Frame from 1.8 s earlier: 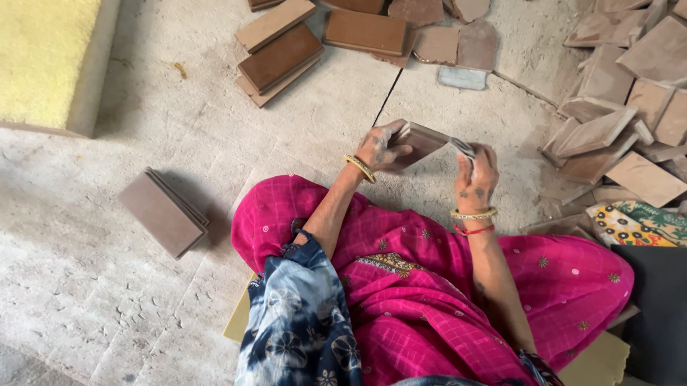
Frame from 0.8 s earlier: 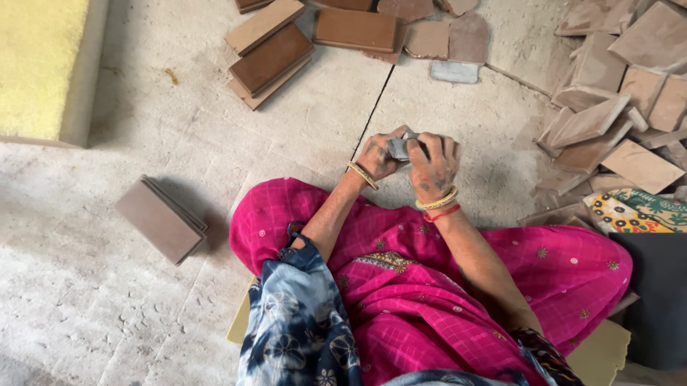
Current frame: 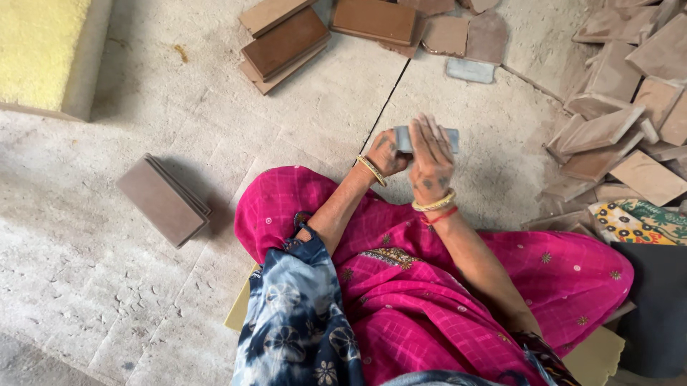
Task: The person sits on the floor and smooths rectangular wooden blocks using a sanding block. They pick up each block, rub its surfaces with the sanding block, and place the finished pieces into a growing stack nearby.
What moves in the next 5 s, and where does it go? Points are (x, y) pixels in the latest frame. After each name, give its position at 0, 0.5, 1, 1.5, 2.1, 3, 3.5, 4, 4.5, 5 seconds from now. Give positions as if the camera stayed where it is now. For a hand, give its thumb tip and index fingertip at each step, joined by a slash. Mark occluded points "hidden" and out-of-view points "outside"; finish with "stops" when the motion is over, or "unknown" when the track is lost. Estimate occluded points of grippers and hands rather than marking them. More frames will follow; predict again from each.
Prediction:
bunch of brown rectangular blocks: (406, 157) (406, 151) (416, 140) (415, 140) (409, 144) (408, 142) (413, 139) (415, 137) (410, 139) (404, 145)
gray-blue sanding block: (426, 139) (427, 138) (471, 158) (433, 136) (411, 133) (460, 141) (440, 138) (439, 136) (426, 135) (433, 144)
left hand: (415, 153)/(414, 141) (414, 150)/(414, 134) (412, 145)/(412, 128) (421, 147)/(419, 131) (411, 150)/(419, 135) (411, 145)/(411, 132) (413, 144)/(414, 128) (412, 147)/(412, 131) (408, 145)/(412, 129) (390, 147)/(396, 124)
right hand: (421, 142)/(416, 122) (428, 139)/(420, 120) (471, 161)/(473, 155) (441, 135)/(437, 131) (425, 130)/(417, 125) (463, 147)/(469, 145) (453, 142)/(447, 131) (449, 132)/(445, 129) (443, 134)/(437, 132) (434, 147)/(439, 142)

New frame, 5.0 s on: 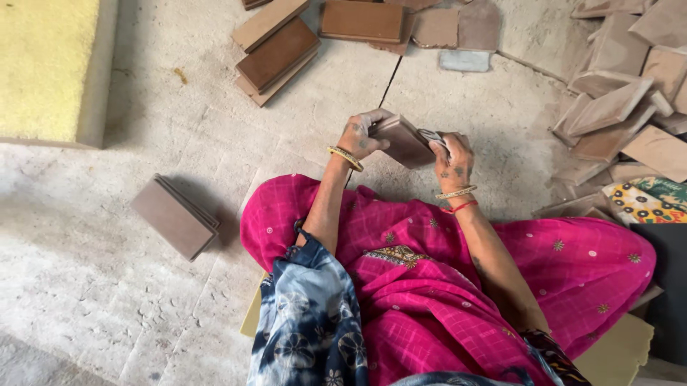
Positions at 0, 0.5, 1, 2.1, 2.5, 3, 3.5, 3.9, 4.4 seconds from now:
bunch of brown rectangular blocks: (404, 142) (395, 142) (404, 145) (369, 146) (369, 149) (409, 141) (419, 147) (403, 144) (408, 146)
gray-blue sanding block: (434, 138) (407, 134) (441, 153) (377, 134) (375, 142) (455, 137) (400, 134) (424, 138) (446, 144)
left hand: (390, 145)/(394, 122) (392, 147)/(393, 126) (390, 146)/(386, 126) (373, 150)/(378, 134) (364, 151)/(372, 135) (391, 144)/(390, 129) (390, 149)/(392, 135) (394, 151)/(391, 139) (391, 153)/(389, 141)
right hand: (434, 141)/(439, 136) (410, 135)/(412, 130) (448, 157)/(446, 152) (390, 135)/(383, 125) (392, 140)/(384, 137) (449, 144)/(452, 140) (393, 138)/(391, 123) (428, 144)/(422, 127) (450, 150)/(445, 133)

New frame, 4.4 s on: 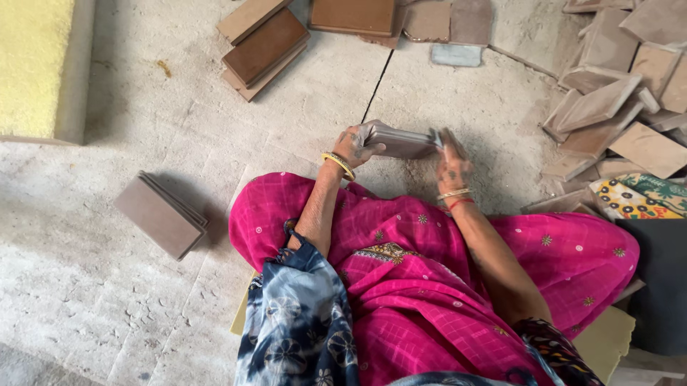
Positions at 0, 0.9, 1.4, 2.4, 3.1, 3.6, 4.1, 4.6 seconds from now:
bunch of brown rectangular blocks: (399, 142) (394, 141) (399, 141) (406, 147) (414, 137) (389, 143) (401, 131) (399, 128)
gray-blue sanding block: (438, 139) (404, 138) (433, 137) (377, 142) (476, 108) (404, 129) (457, 141) (393, 127)
left hand: (383, 149)/(381, 136) (385, 152)/(387, 138) (386, 151)/(386, 136) (377, 149)/(377, 141) (391, 156)/(395, 137) (402, 146)/(400, 141) (404, 140)/(405, 121) (407, 143)/(418, 124)
right hand: (441, 145)/(437, 128) (404, 147)/(399, 128) (440, 145)/(436, 124) (379, 147)/(371, 129) (469, 118)/(462, 102) (402, 129)/(400, 111) (456, 144)/(460, 141) (409, 128)/(401, 123)

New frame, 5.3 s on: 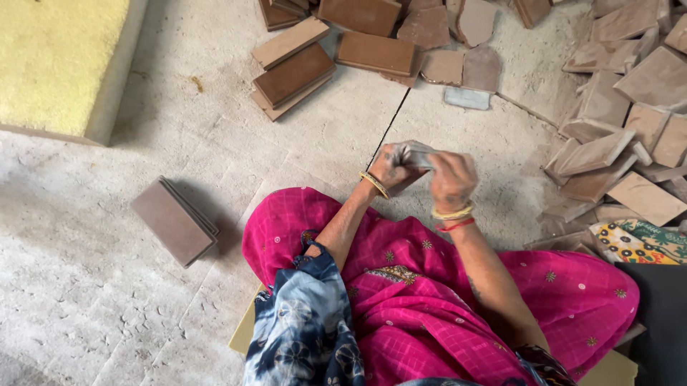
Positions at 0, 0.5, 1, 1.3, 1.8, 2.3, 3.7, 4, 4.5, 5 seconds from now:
bunch of brown rectangular blocks: (410, 165) (408, 163) (396, 162) (408, 169) (408, 170) (394, 171) (378, 180) (390, 173) (404, 155) (417, 157)
gray-blue sanding block: (421, 159) (444, 161) (401, 144) (434, 167) (432, 169) (416, 168) (431, 183) (429, 166) (448, 185) (441, 158)
left hand: (419, 169)/(424, 156) (401, 160)/(406, 136) (393, 164)/(398, 146) (403, 166)/(407, 146) (400, 166)/(403, 148) (386, 167)/(391, 151) (405, 190)/(407, 169) (417, 177)/(417, 161) (403, 155)/(399, 142) (419, 161)/(420, 146)
right hand: (438, 159)/(434, 155) (440, 164)/(445, 167) (405, 151)/(412, 151) (428, 162)/(437, 164) (425, 165)/(431, 164) (423, 171)/(421, 167) (427, 184)/(430, 180) (433, 172)/(440, 172) (443, 189)/(446, 187) (452, 160)/(448, 151)

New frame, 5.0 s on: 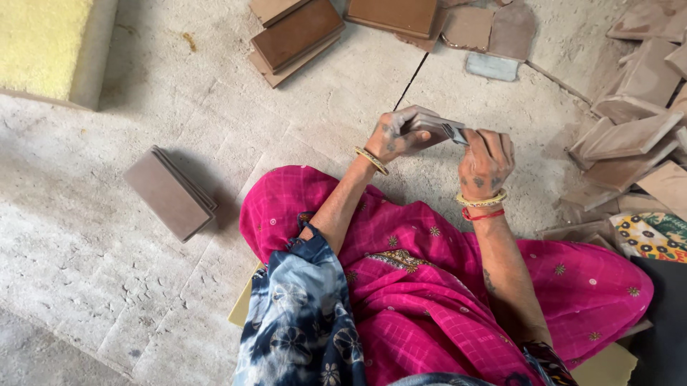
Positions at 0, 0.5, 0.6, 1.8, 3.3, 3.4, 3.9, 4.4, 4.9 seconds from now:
bunch of brown rectangular blocks: (430, 132) (438, 135) (435, 133) (416, 147) (422, 130) (433, 128) (398, 135) (417, 128) (412, 136)
gray-blue sanding block: (456, 134) (461, 142) (488, 145) (426, 140) (447, 125) (471, 131) (413, 131) (475, 149) (410, 129)
left hand: (431, 136)/(434, 119) (436, 144)/(441, 128) (434, 142)/(438, 123) (427, 149)/(423, 138) (422, 141)/(422, 125) (426, 135)/(427, 117) (402, 150)/(402, 135) (408, 123)/(406, 106) (361, 115)/(402, 113)
right hand: (469, 137)/(466, 128) (477, 138)/(472, 133) (494, 144)/(496, 143) (423, 139)/(414, 122) (455, 133)/(452, 115) (470, 142)/(473, 126) (419, 143)/(422, 120) (468, 150)/(474, 141) (413, 135)/(422, 118)

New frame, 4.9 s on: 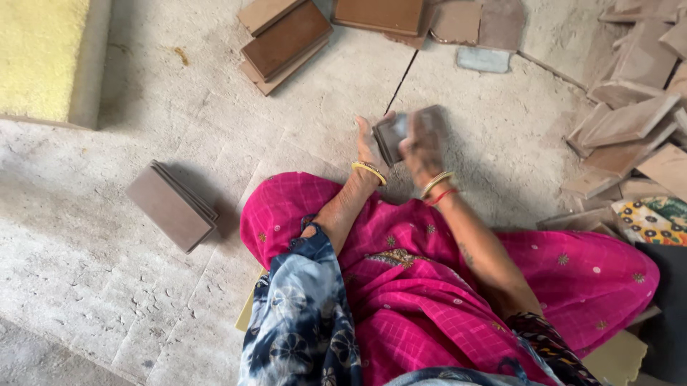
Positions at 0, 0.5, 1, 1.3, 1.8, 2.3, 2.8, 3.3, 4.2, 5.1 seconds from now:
bunch of brown rectangular blocks: (408, 134) (407, 136) (411, 134) (416, 132) (407, 136) (412, 135) (416, 138) (394, 114) (221, 94) (168, 194)
gray-blue sanding block: (405, 127) (419, 122) (419, 126) (379, 136) (413, 116) (395, 122) (438, 96) (430, 152) (432, 135) (432, 135)
left hand: (355, 116)/(396, 111) (358, 120)/(399, 112) (361, 117)/(399, 109) (357, 121)/(391, 111) (362, 119)/(403, 107) (370, 119)/(400, 114) (404, 126)/(410, 113) (343, 104)/(383, 89) (218, 138)/(212, 124) (161, 203)/(145, 214)
right hand: (409, 133)/(416, 116) (416, 140)/(427, 114) (411, 132)/(416, 120) (381, 144)/(385, 119) (419, 124)/(429, 98) (401, 132)/(413, 105) (438, 95)/(447, 86) (462, 128)/(447, 128) (438, 131)/(440, 114) (442, 134)/(446, 122)

